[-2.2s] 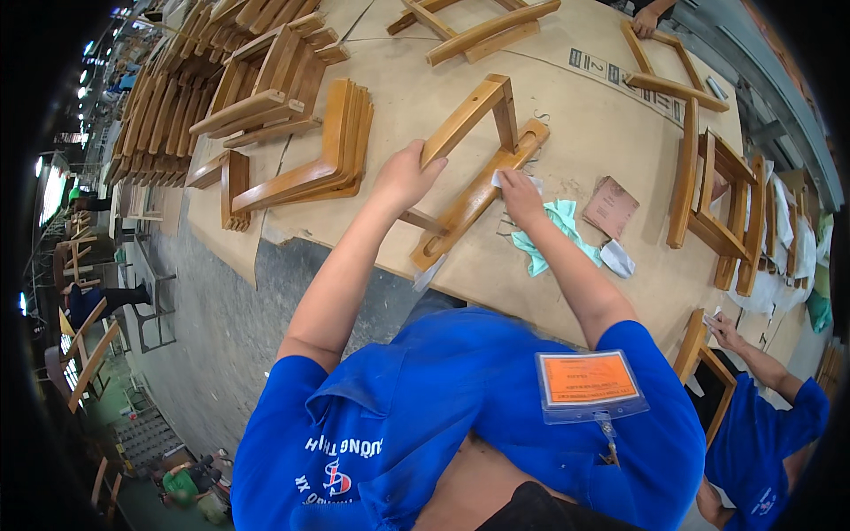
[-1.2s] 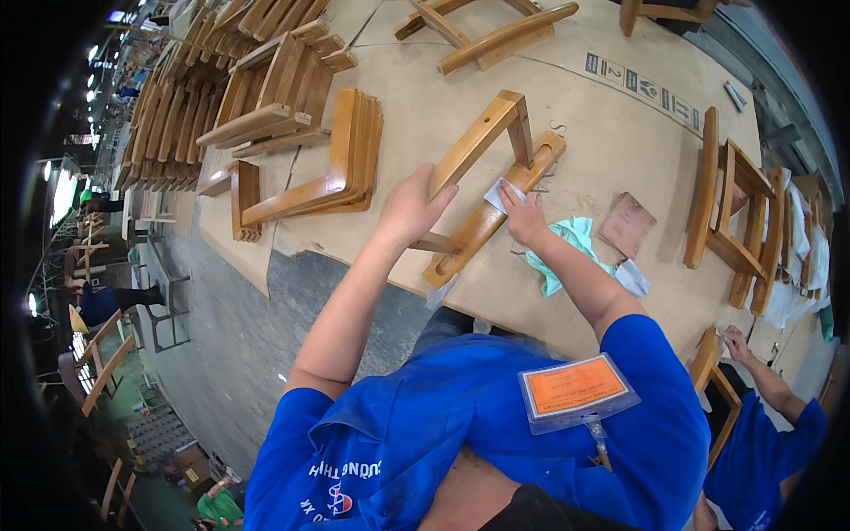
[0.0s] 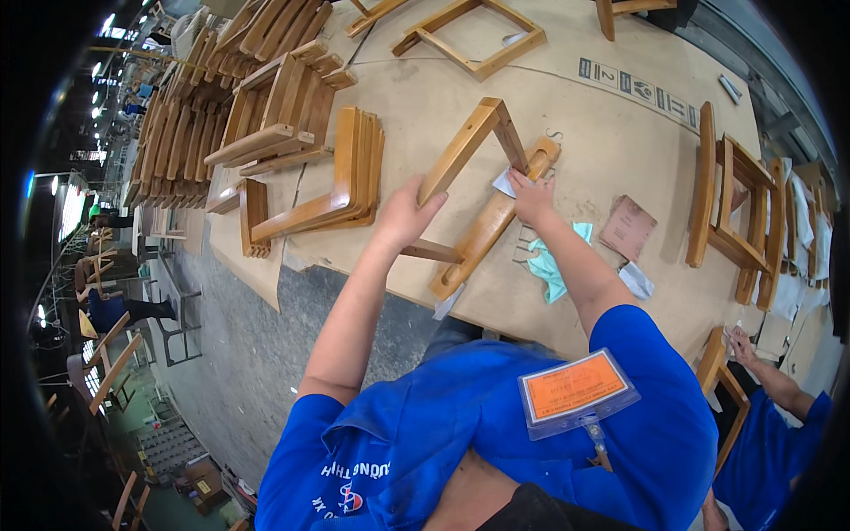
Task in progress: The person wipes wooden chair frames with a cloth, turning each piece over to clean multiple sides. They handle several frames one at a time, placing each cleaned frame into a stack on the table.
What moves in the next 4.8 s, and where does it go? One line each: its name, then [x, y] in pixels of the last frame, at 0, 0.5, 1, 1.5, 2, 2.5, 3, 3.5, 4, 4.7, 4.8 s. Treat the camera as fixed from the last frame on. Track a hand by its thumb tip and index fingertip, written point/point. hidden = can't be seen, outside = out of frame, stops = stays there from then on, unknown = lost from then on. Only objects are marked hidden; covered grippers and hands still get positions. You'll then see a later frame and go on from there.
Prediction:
wooden chair frame: [483, 196] [482, 195] [480, 195] [479, 196] [477, 196] [477, 195] [475, 195] [476, 194] [477, 193] [467, 185] [463, 179]
white sanding sheet: [507, 183] [505, 207] [527, 192] [514, 215] [492, 242] [509, 214] [498, 216] [477, 231] [498, 219] [546, 182] [540, 181]
left hand: [444, 198]/[425, 182] [441, 194]/[422, 179] [440, 191]/[425, 180] [441, 188]/[426, 178] [445, 189]/[430, 180] [448, 191]/[431, 180] [445, 189]/[428, 182] [445, 190]/[428, 180] [440, 187]/[426, 179] [429, 175]/[417, 172] [436, 173]/[423, 171]
right hand: [517, 205]/[507, 182] [527, 211]/[512, 189] [540, 212]/[521, 187] [528, 229]/[505, 213] [495, 256]/[479, 249] [498, 249]/[484, 242] [490, 244]/[476, 238] [480, 247]/[466, 243] [495, 237]/[480, 232] [559, 168]/[553, 169] [552, 169]/[547, 172]

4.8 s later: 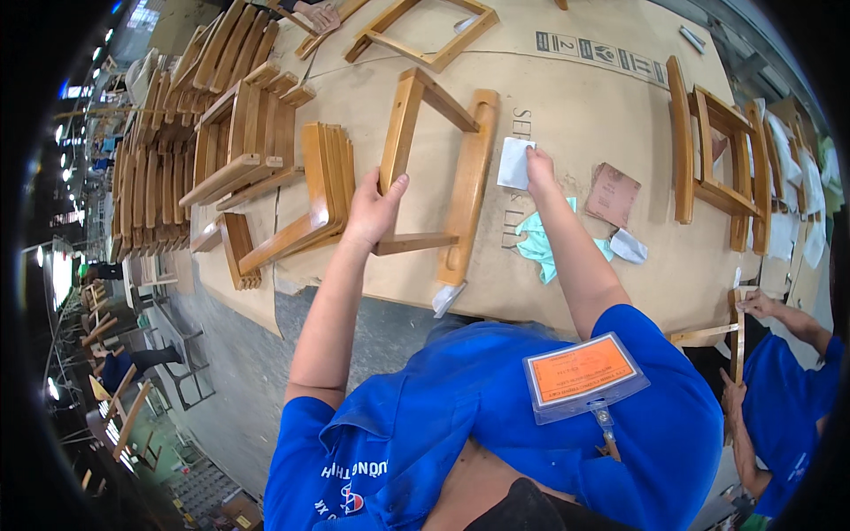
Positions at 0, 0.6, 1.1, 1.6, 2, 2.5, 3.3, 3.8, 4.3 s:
wooden chair frame: [437, 177] [428, 171] [418, 167] [412, 168] [409, 176] [416, 163] [440, 158] [446, 159] [448, 155]
white sanding sheet: [515, 162] [476, 144] [482, 128] [480, 149] [468, 139] [510, 227] [503, 208] [514, 242] [502, 225]
left hand: [408, 177]/[395, 176] [402, 186]/[395, 181] [403, 186]/[395, 177] [391, 189]/[384, 177] [353, 196]/[359, 194] [382, 182]/[375, 173] [429, 162]/[401, 143] [447, 156]/[417, 140] [451, 158]/[432, 145]
right hand: [526, 148]/[521, 151] [473, 138]/[488, 134] [473, 128]/[492, 118] [475, 141]/[492, 129] [467, 135]/[480, 122] [501, 225]/[517, 205] [495, 216]/[513, 196] [512, 252]/[513, 222] [500, 251]/[484, 235]

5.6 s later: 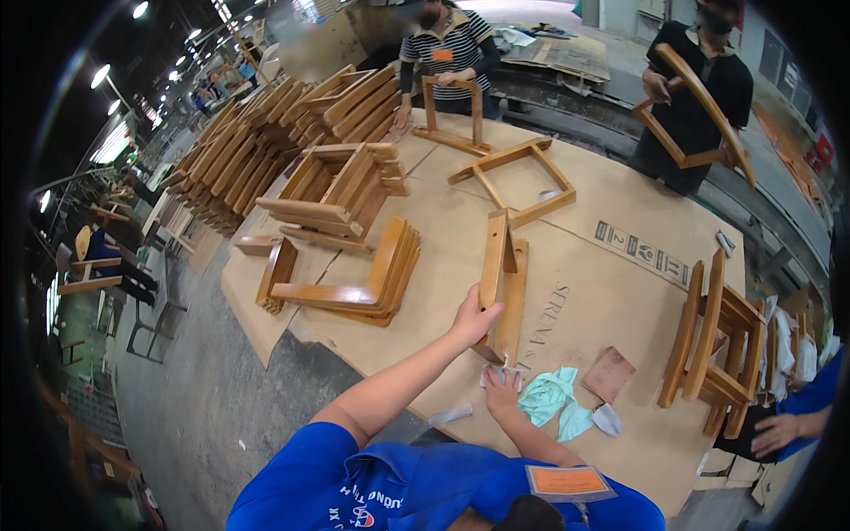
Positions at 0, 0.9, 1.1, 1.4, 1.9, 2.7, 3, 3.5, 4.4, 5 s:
wooden chair frame: [502, 292] [498, 300] [500, 298] [501, 300] [504, 301] [503, 297] [502, 295] [480, 302] [379, 183] [314, 163]
white sanding sheet: [499, 378] [507, 400] [508, 385] [514, 389] [520, 374] [508, 397] [500, 393] [529, 417] [536, 420] [545, 468]
left hand: [499, 305]/[486, 285] [497, 300]/[486, 286] [498, 302]/[488, 288] [499, 302]/[489, 287] [499, 300]/[490, 286] [497, 302]/[487, 287] [496, 300]/[486, 284] [460, 296]/[455, 287] [340, 219]/[345, 210] [304, 174]/[307, 175]
right hand: [490, 393]/[487, 375] [500, 408]/[491, 390] [503, 405]/[496, 388] [508, 407]/[502, 388] [513, 394]/[506, 375] [500, 415]/[490, 397] [497, 414]/[487, 396] [532, 421]/[529, 407] [543, 416]/[545, 416] [545, 469]/[548, 466]

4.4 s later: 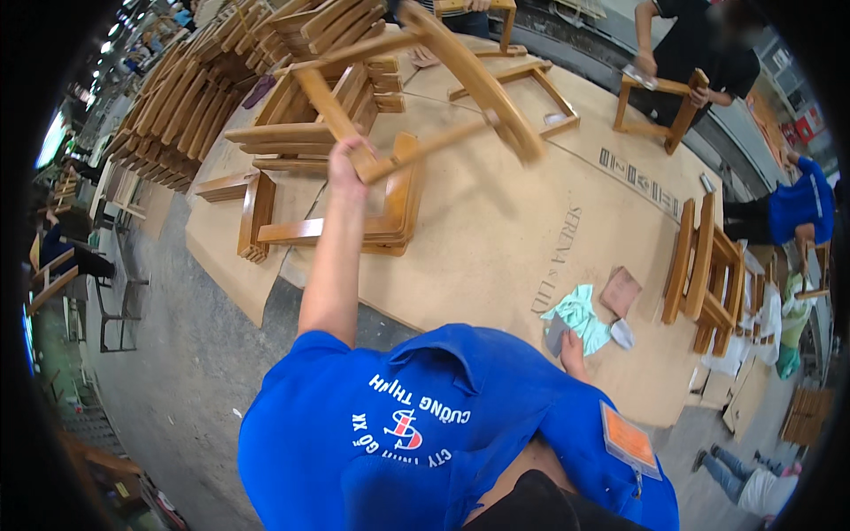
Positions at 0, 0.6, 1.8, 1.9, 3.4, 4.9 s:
wooden chair frame: [412, 96] [299, 82] [314, 84] stops
white sanding sheet: [555, 337] [566, 383] [545, 387] [545, 385] [544, 339] [531, 314]
left hand: [358, 138]/[359, 128] [284, 95]/[288, 95] [341, 105]/[333, 102] [339, 106]/[330, 102] [466, 263]/[470, 247] [521, 173]/[515, 150]
right hand: [563, 333]/[562, 333] [567, 385]/[568, 381] [551, 383]/[553, 380] [550, 383]/[552, 380] [561, 334]/[555, 333] [537, 303]/[540, 315]

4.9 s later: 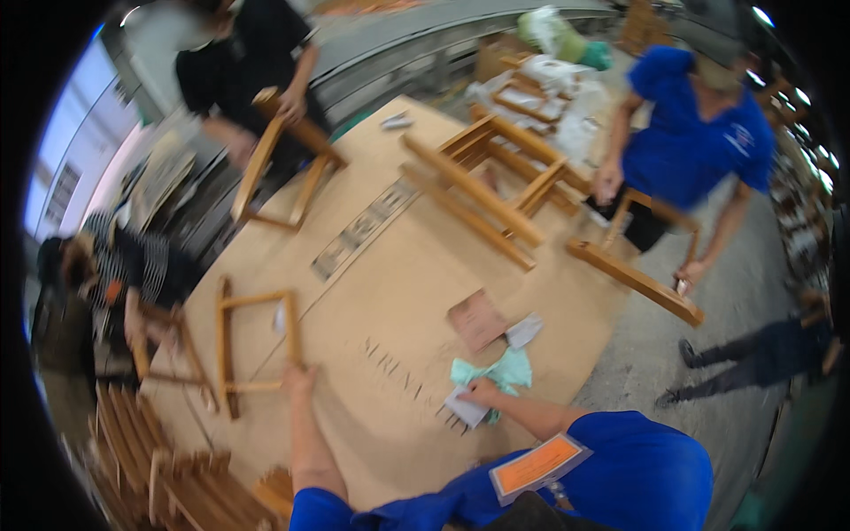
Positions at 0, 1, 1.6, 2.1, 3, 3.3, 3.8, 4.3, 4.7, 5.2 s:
white sanding sheet: [466, 406] [476, 394] [447, 382] [437, 374] [432, 387] [438, 383] [432, 391] [440, 385] [446, 383] [454, 377]
wooden chair frame: [256, 344] [384, 480] [411, 479] stops
left hand: [316, 368]/[292, 361] [336, 488]/[325, 478] [358, 450]/[337, 455] [359, 453]/[338, 457] [363, 456]/[342, 459] [364, 457]/[343, 461] [364, 457]/[342, 460] stops
right hand: [456, 398]/[470, 395] [467, 384]/[466, 383] [446, 387]/[430, 381] [449, 393]/[430, 395] [444, 397]/[426, 397] [444, 397]/[426, 397] [443, 401]/[427, 399] [451, 394]/[433, 391] [456, 387]/[437, 382] [462, 389]/[447, 381]

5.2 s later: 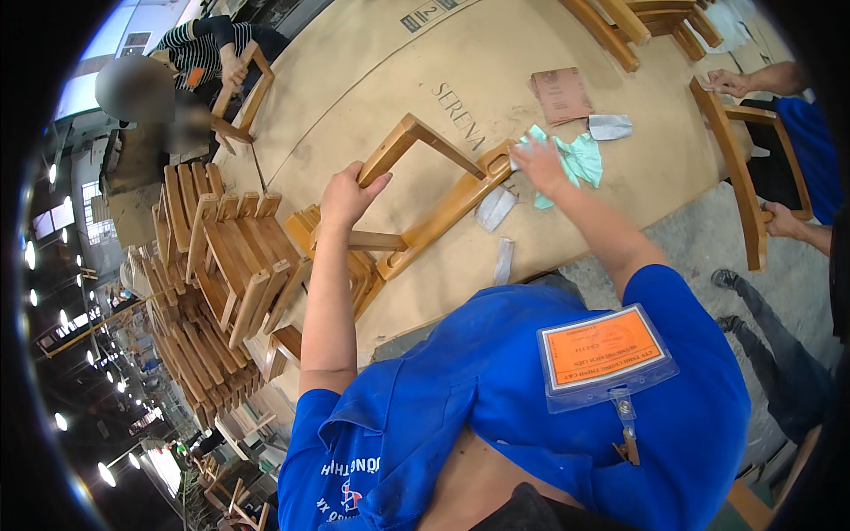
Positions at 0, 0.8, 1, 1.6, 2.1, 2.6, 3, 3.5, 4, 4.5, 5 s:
white sanding sheet: [523, 151] [516, 156] [521, 149] [527, 163] [517, 181] [513, 184] stops
wooden chair frame: [422, 196] [422, 191] [420, 192] [420, 189] [420, 192] [422, 198] [421, 197] [406, 191] [398, 193] stops
left hand: [389, 176]/[367, 181] [388, 174]/[367, 177] [389, 174]/[367, 180] [386, 170]/[365, 176] [386, 169]/[364, 175] [383, 170]/[364, 173] [383, 168]/[363, 170] [391, 161]/[370, 163] [393, 161]/[372, 166] [392, 159]/[373, 160] [398, 160]/[378, 159]
right hand: [527, 167]/[514, 153] [524, 170]/[507, 157] [527, 165]/[509, 151] [521, 186]/[504, 172] [505, 192]/[498, 177] [513, 189]/[500, 173] [511, 192]/[497, 176] [505, 195]/[488, 187] [510, 191]/[492, 186] [516, 181]/[501, 179] [516, 190]/[500, 180]

